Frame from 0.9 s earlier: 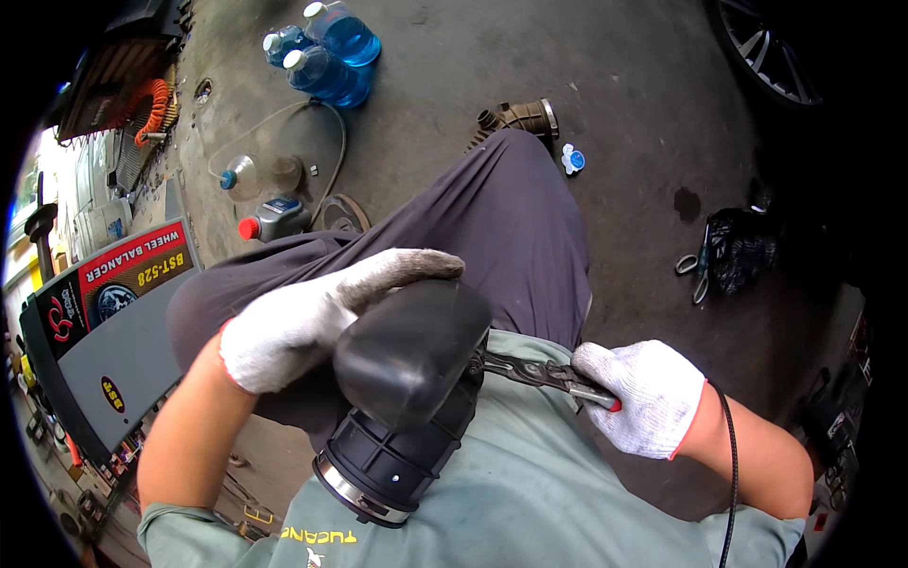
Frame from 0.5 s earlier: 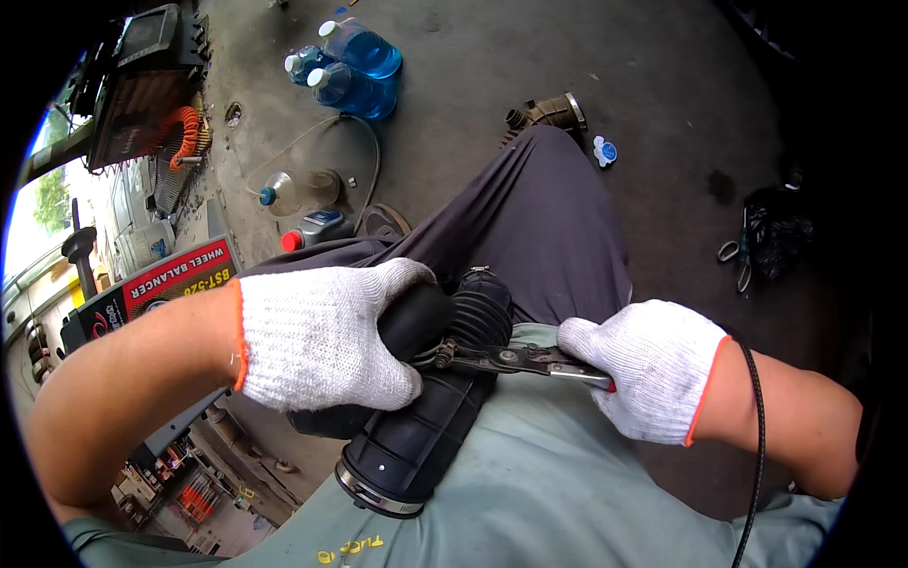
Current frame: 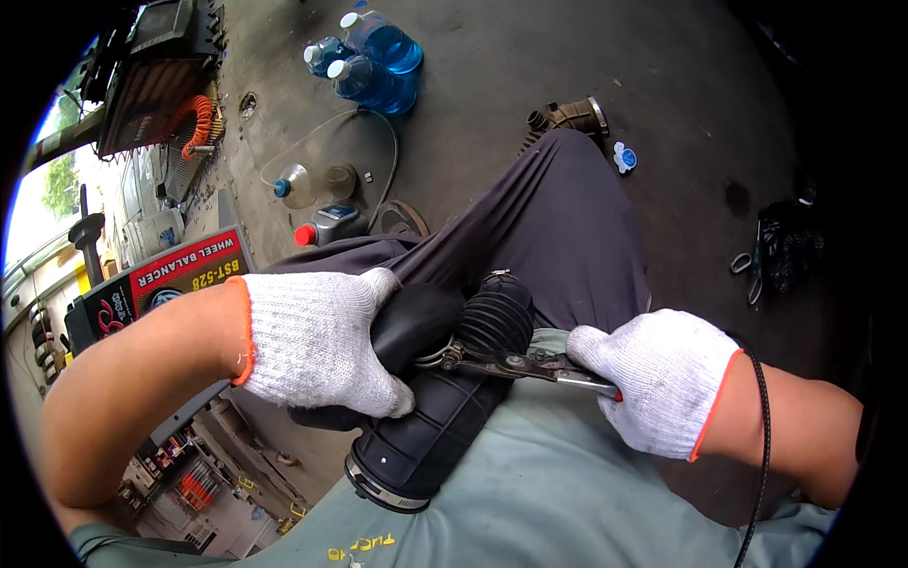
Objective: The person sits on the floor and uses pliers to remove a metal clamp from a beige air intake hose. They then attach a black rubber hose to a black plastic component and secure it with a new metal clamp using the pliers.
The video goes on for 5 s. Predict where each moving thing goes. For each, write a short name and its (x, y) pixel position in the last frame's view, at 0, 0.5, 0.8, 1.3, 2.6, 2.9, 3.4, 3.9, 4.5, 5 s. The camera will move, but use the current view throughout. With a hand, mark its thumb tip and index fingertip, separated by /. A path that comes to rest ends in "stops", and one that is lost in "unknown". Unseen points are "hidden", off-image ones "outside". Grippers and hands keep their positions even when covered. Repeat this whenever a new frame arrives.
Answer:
black plastic resonator box: (402, 338) (426, 331) (453, 332) (477, 309) (456, 258) (456, 203) (469, 255) (458, 259) (434, 371) (497, 340)
black ribbed rubber intake hose: (444, 405) (446, 404) (450, 403) (459, 383) (439, 352) (429, 328) (428, 355) (406, 366) (425, 451) hidden
red-handled clamp pliers: (542, 369) (553, 377) (569, 385) (579, 386) (569, 357) (562, 352) (560, 313) (570, 330) (625, 282) hidden
metal wire hose clamp: (436, 355) (446, 367) (460, 372) (477, 361) (477, 331) (467, 319) (457, 323) (472, 345) hidden hidden
left hand: (389, 402)/(391, 305) (374, 372)/(432, 293) (391, 349)/(483, 301) (433, 311)/(525, 299) (428, 287)/(457, 303) (433, 242)/(466, 236) (429, 292)/(465, 280) (411, 307)/(447, 296) (413, 424)/(445, 371) (488, 419)/(526, 385)
right hand: (616, 384)/(596, 360) (620, 395)/(600, 370) (627, 411)/(615, 384) (629, 415)/(621, 385) (612, 376)/(603, 348) (611, 373)/(600, 340) (623, 312)/(614, 310) (636, 361)/(581, 269) (650, 340)/(641, 293) (653, 299)/(663, 263)

